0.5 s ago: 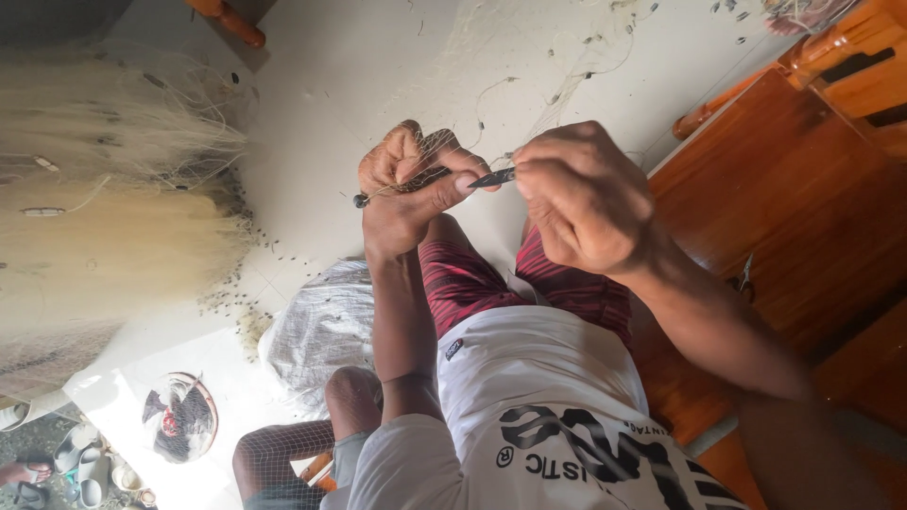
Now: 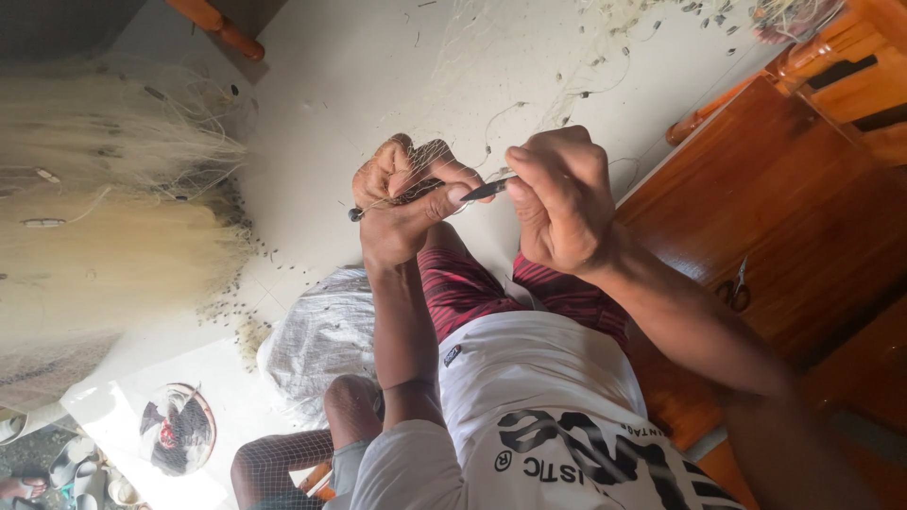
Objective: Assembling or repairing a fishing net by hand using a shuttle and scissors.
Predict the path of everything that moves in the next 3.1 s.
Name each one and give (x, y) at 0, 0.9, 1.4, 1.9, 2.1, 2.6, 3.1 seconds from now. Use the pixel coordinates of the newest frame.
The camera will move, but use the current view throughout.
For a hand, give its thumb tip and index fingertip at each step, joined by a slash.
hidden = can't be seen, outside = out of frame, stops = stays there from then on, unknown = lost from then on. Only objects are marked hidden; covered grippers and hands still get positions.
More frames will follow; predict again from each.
black netting shuttle: (488, 188) (488, 201) (535, 211) (591, 221) (561, 206) (497, 175) (497, 176)
left hand: (489, 192)/(421, 197) (481, 190)/(418, 202) (450, 176)/(399, 195) (445, 183)/(387, 189) (445, 180)/(387, 190) (443, 188)/(385, 195) (450, 187)/(390, 193)
right hand: (519, 180)/(507, 149) (519, 202)/(495, 191) (531, 232)/(510, 241) (582, 208)/(585, 206) (548, 234)/(537, 256) (508, 174)/(493, 165) (507, 169)/(496, 169)

